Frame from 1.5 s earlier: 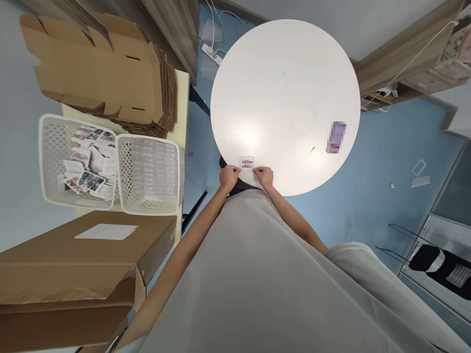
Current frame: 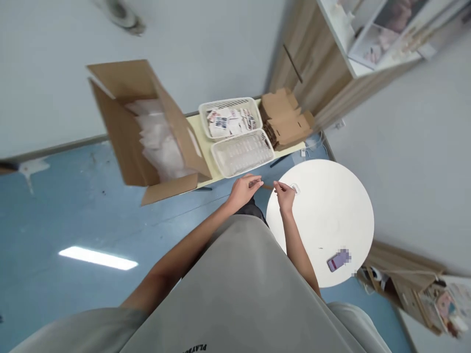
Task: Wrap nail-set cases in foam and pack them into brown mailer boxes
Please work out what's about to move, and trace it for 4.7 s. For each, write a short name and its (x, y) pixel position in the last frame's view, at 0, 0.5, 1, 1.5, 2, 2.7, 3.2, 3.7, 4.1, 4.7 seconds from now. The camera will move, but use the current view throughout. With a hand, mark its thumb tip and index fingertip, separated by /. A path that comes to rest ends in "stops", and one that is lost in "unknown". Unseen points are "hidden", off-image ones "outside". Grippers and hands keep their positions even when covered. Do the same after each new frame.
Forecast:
white foam wrapping sheet: hidden hidden (148, 131) (95, 118) (249, 162) (338, 221) (334, 220) (322, 199) (320, 192) (318, 195)
left hand: (262, 181)/(264, 179) (164, 174)/(157, 158) (167, 179)/(155, 167) (102, 168)/(141, 149) (244, 146)/(243, 145) (372, 196)/(358, 189) (357, 200)/(346, 197) (304, 222)/(304, 223) stops
right hand: (275, 180)/(272, 182) (147, 149)/(145, 140) (120, 136)/(126, 141) (120, 143)/(141, 137) (283, 223)/(289, 211) (313, 268)/(302, 267) (313, 255)/(305, 254) (305, 226)/(305, 229) (306, 227)/(306, 228) (310, 232)/(307, 231)

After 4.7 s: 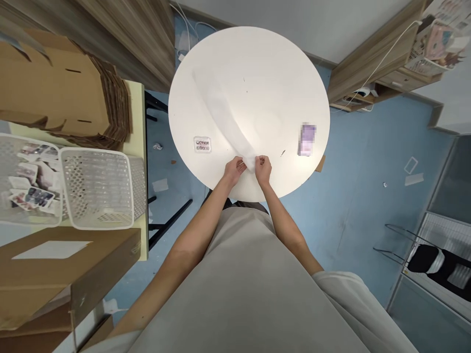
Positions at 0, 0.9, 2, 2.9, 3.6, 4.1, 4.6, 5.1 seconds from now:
small clear nail-set case: (202, 145) (202, 145) (202, 145) (202, 145) (202, 145) (202, 145) (213, 158) (243, 166)
white foam wrapping sheet: (222, 118) (236, 127) (253, 133) (254, 134) (251, 134) (251, 130) stops
left hand: (243, 157)/(242, 158) (244, 163)/(241, 165) (243, 162)/(237, 165) (243, 121)/(236, 123) (239, 98)/(234, 101) (221, 123)/(217, 117) (216, 164)/(213, 148) (243, 175)/(246, 159)
right hand: (258, 157)/(257, 159) (253, 159)/(257, 169) (267, 171)/(272, 175) (263, 151)/(268, 143) (242, 116)/(252, 103) (239, 119)/(252, 104) (238, 142)/(244, 126) (248, 153)/(252, 140)

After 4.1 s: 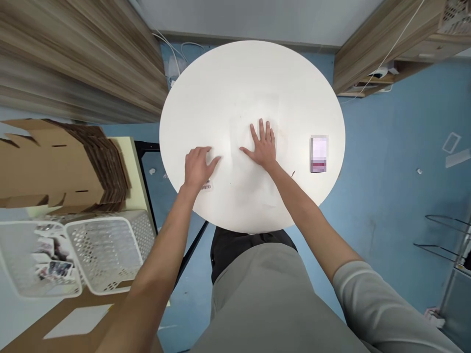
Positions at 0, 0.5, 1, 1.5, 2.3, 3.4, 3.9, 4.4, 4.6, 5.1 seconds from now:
small clear nail-set case: (207, 184) (218, 194) (252, 196) (254, 193) (250, 198) (252, 197) (253, 200) (250, 200) (249, 200) hidden
white foam wrapping sheet: (255, 152) (258, 152) (258, 152) (259, 153) (250, 153) (245, 153) (243, 155) (241, 155) (240, 155) (238, 160)
left hand: (220, 158)/(215, 151) (223, 200)/(216, 183) (253, 205)/(254, 187) (253, 202)/(257, 185) (243, 196)/(244, 198) (241, 195)/(239, 202) (245, 198)/(245, 201) (242, 202)/(242, 206) (241, 202)/(237, 194) (239, 203)/(245, 194)
right hand: (239, 146)/(251, 125) (242, 174)/(246, 152) (255, 184)/(257, 166) (275, 198)/(278, 200) (245, 206)/(244, 204) (253, 193)/(258, 194) (256, 203)/(260, 190) (261, 203)/(249, 196) (263, 203)/(250, 197) (259, 203)/(251, 194)

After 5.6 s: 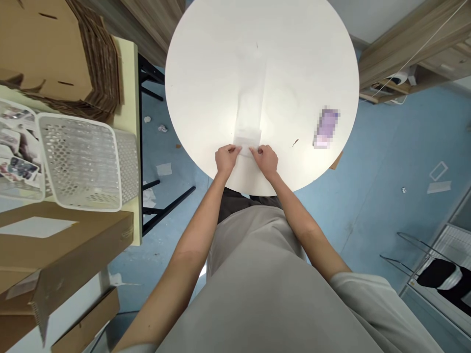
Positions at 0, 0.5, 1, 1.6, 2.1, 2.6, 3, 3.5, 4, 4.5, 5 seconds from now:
white foam wrapping sheet: (250, 110) (247, 111) (248, 117) (247, 117) (249, 118) (248, 140) (246, 134) (249, 132) (250, 144) (251, 140) (248, 138)
left hand: (240, 147)/(239, 151) (243, 145)/(245, 135) (246, 159)/(249, 142) (243, 146)/(241, 148) (246, 144)/(252, 134) (247, 170)/(251, 156) (245, 151)/(242, 156) (249, 152)/(254, 137) (248, 167)/(252, 149) (244, 143)/(243, 149) (244, 156)/(241, 153)
right hand: (250, 146)/(257, 155) (251, 148)/(244, 145) (247, 158)/(247, 146) (251, 141)/(253, 141) (251, 139)/(247, 135) (253, 169)/(251, 159) (254, 143)/(257, 145) (254, 143)/(248, 136) (252, 164)/(252, 148) (256, 135)/(258, 135) (257, 137)/(253, 130)

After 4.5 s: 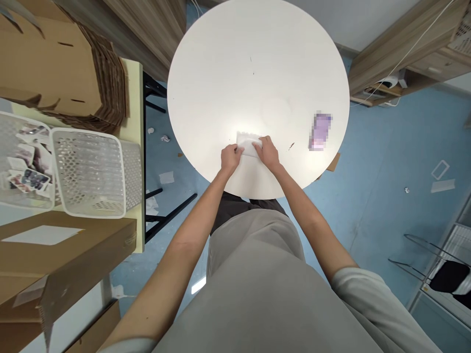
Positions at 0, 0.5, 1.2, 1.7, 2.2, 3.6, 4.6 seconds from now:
white foam wrapping sheet: (249, 145) (245, 144) (233, 138) (208, 117) (203, 117) stops
brown cardboard mailer box: (46, 69) (46, 69) (46, 69) (46, 69) (58, 68) outside (247, 139)
left hand: (242, 149)/(241, 154) (242, 160)/(240, 158) (222, 145)/(225, 138) (198, 131)/(203, 119) (114, 91)/(95, 84) outside (231, 169)/(239, 166)
right hand: (253, 141)/(255, 140) (254, 143)/(251, 136) (240, 139)/(242, 137) (217, 122)/(221, 122) (151, 85)/(163, 89) unknown

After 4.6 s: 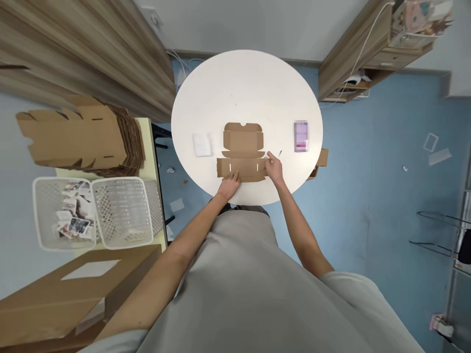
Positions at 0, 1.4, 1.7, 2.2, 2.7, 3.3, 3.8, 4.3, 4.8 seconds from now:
left hand: (234, 183)/(240, 179) (224, 173)/(228, 163) (230, 173)/(216, 156) (226, 174)/(227, 173) (226, 174)/(226, 173) (229, 174)/(228, 171) (234, 171)/(232, 168) (237, 168)/(233, 167) (218, 159)/(211, 157)
right hand: (266, 157)/(266, 152) (248, 176)/(253, 156) (248, 177)/(253, 156) (246, 180)/(250, 157) (247, 177)/(249, 159) (266, 174)/(265, 175) (253, 174)/(254, 174) (259, 173)/(259, 176) (261, 174)/(265, 177)

